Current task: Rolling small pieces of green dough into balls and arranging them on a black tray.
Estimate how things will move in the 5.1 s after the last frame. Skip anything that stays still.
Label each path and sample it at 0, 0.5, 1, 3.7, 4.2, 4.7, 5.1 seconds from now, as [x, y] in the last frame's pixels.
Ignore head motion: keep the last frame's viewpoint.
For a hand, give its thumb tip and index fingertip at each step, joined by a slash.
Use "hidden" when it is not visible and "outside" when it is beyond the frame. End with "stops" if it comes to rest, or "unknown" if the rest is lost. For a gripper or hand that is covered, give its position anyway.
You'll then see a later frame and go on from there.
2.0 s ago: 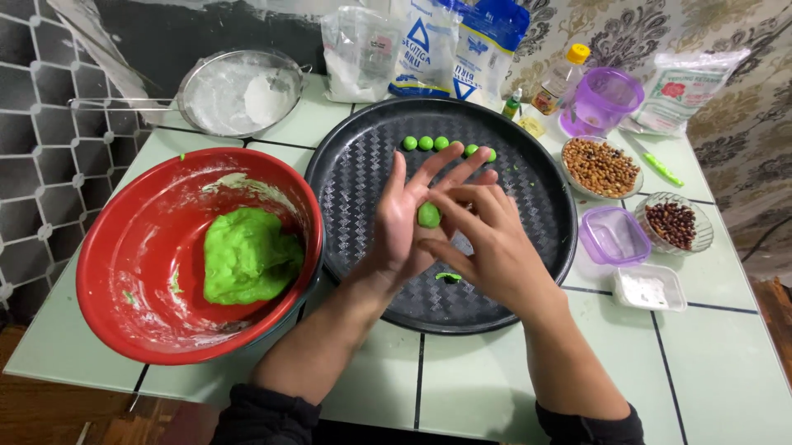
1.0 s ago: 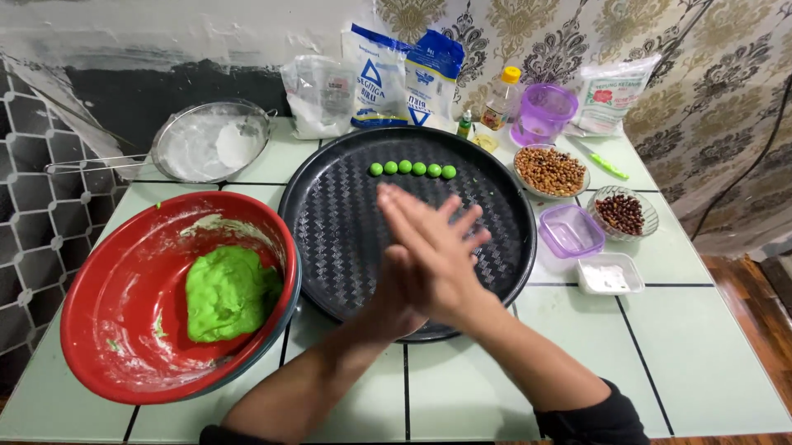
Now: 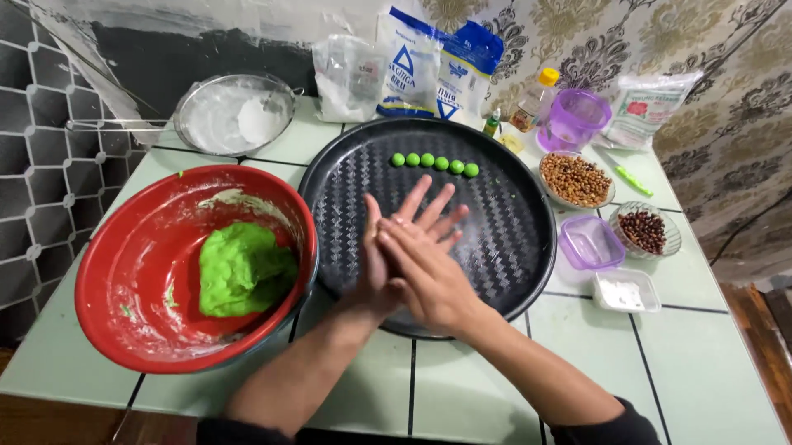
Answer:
left hand: [360, 194]/[429, 175] [410, 246]/[451, 223] [386, 189]/[454, 180] [375, 182]/[437, 171] [399, 198]/[462, 186] [377, 193]/[446, 181] [396, 199]/[451, 185]
right hand: [387, 280]/[379, 234] [379, 284]/[375, 243] [396, 281]/[402, 237] [426, 225]/[433, 189] [400, 262]/[395, 220] [408, 254]/[405, 209] [411, 244]/[412, 201]

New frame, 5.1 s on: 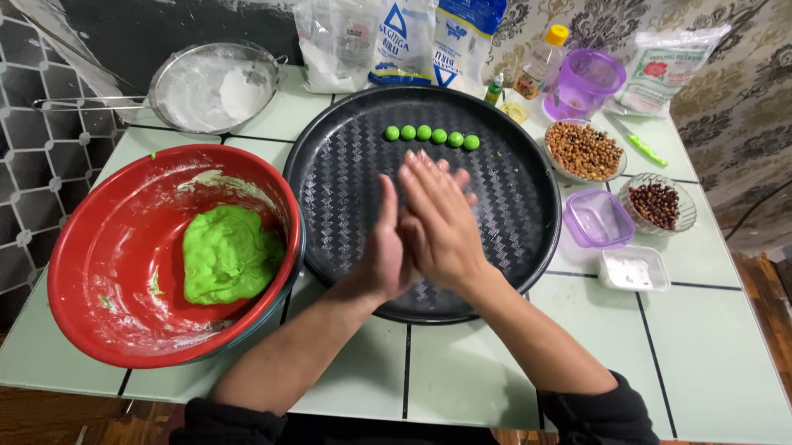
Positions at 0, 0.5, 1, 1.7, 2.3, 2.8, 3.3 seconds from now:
left hand: [382, 177]/[444, 160] [392, 188]/[460, 177] [367, 167]/[439, 150] [354, 157]/[430, 139] [370, 168]/[435, 145] [366, 166]/[428, 136] [401, 211]/[373, 194]
right hand: [398, 227]/[397, 180] [383, 242]/[375, 196] [383, 239]/[376, 197] [372, 246]/[367, 201] [361, 249]/[354, 196] [369, 231]/[356, 177] [370, 261]/[353, 210]

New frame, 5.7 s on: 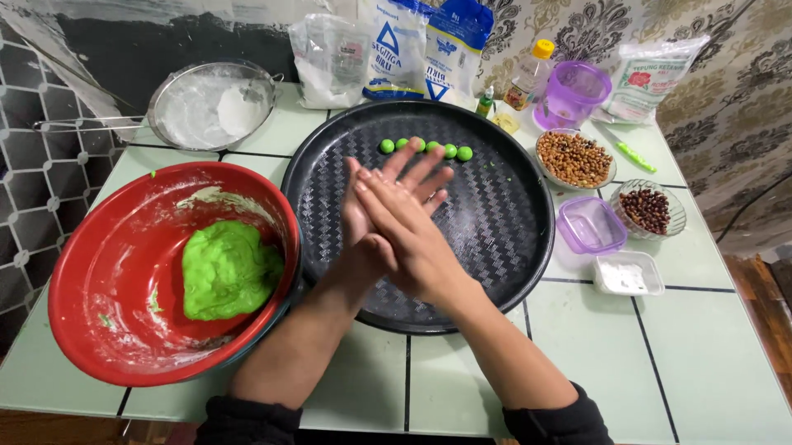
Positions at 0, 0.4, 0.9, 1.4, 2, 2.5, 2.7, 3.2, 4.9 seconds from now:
left hand: [354, 163]/[419, 142] [378, 177]/[440, 158] [370, 162]/[428, 148] [363, 162]/[435, 148] [364, 203]/[443, 179] [357, 190]/[425, 168] [362, 195]/[422, 174] [351, 180]/[421, 159] [341, 176]/[418, 155]
right hand: [366, 234]/[359, 183] [371, 238]/[367, 186] [370, 232]/[365, 183] [377, 233]/[372, 183] [348, 273]/[337, 219] [363, 236]/[357, 186] [350, 259]/[333, 214] [378, 228]/[371, 186] [355, 274]/[344, 232]

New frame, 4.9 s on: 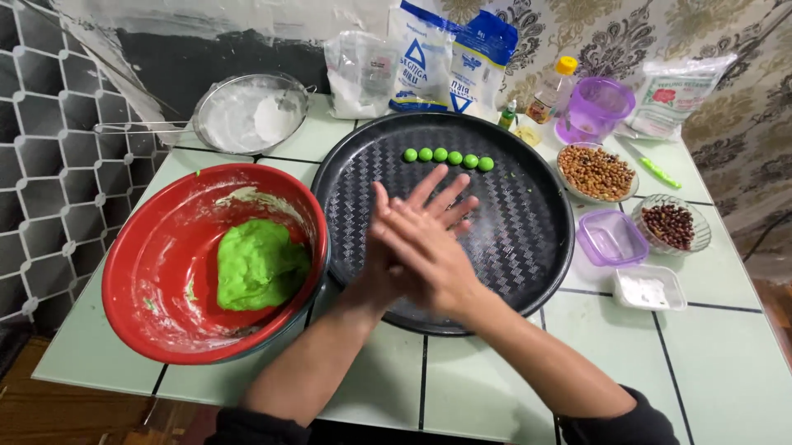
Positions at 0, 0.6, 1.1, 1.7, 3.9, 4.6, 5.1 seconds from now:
left hand: [372, 180]/[444, 165] [376, 181]/[450, 166] [402, 199]/[445, 176] [389, 197]/[448, 178] [381, 183]/[445, 162] [383, 192]/[445, 177] [433, 208]/[417, 191]
right hand: [381, 271]/[374, 231] [416, 234]/[446, 198] [394, 249]/[384, 209] [382, 263]/[372, 221] [386, 260]/[384, 214] [401, 249]/[399, 206] [378, 269]/[369, 223]

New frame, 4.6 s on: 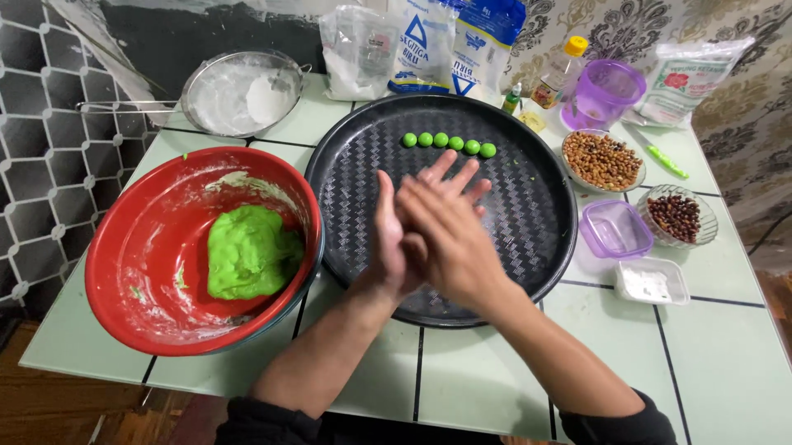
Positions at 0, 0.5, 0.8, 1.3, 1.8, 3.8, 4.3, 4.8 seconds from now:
left hand: [383, 180]/[448, 163] [435, 197]/[418, 178] [387, 191]/[435, 164] [372, 187]/[437, 165] [433, 200]/[409, 165] [362, 205]/[431, 180] [363, 202]/[432, 181] [351, 197]/[426, 175]
right hand: [401, 240]/[398, 194] [376, 261]/[367, 213] [382, 245]/[377, 194] [382, 266]/[375, 216] [379, 265]/[368, 211] [409, 244]/[392, 191] [385, 276]/[366, 223] [411, 263]/[399, 233]

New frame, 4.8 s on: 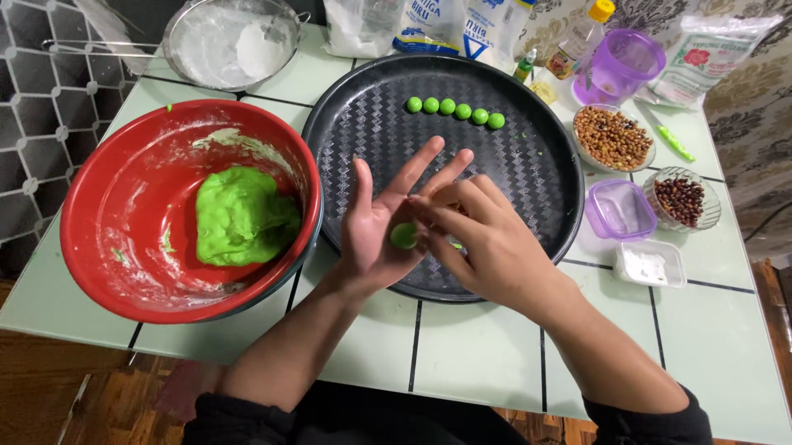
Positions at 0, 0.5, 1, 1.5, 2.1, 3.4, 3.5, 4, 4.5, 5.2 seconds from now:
small green dough ball: [403, 235] [414, 248] [421, 233] [422, 120] [422, 48] [396, 63] [398, 58] [400, 68] [401, 64] [344, 44]
left hand: [357, 159]/[440, 139] [371, 189]/[432, 178] [380, 178]/[434, 178] [376, 145]/[431, 146] [422, 213]/[437, 214] [430, 229]/[442, 233] [428, 229]/[441, 232] [431, 228]/[442, 231] [433, 227]/[444, 230] [151, 157]/[163, 132]
right hand: [421, 234]/[410, 201] [394, 268]/[393, 237] [398, 260]/[396, 235] [395, 217]/[396, 208] [415, 97]/[414, 90] [395, 107]/[391, 100] [398, 105]/[395, 97] [401, 100]/[401, 97] [400, 109]/[398, 91] [438, 251]/[420, 232]

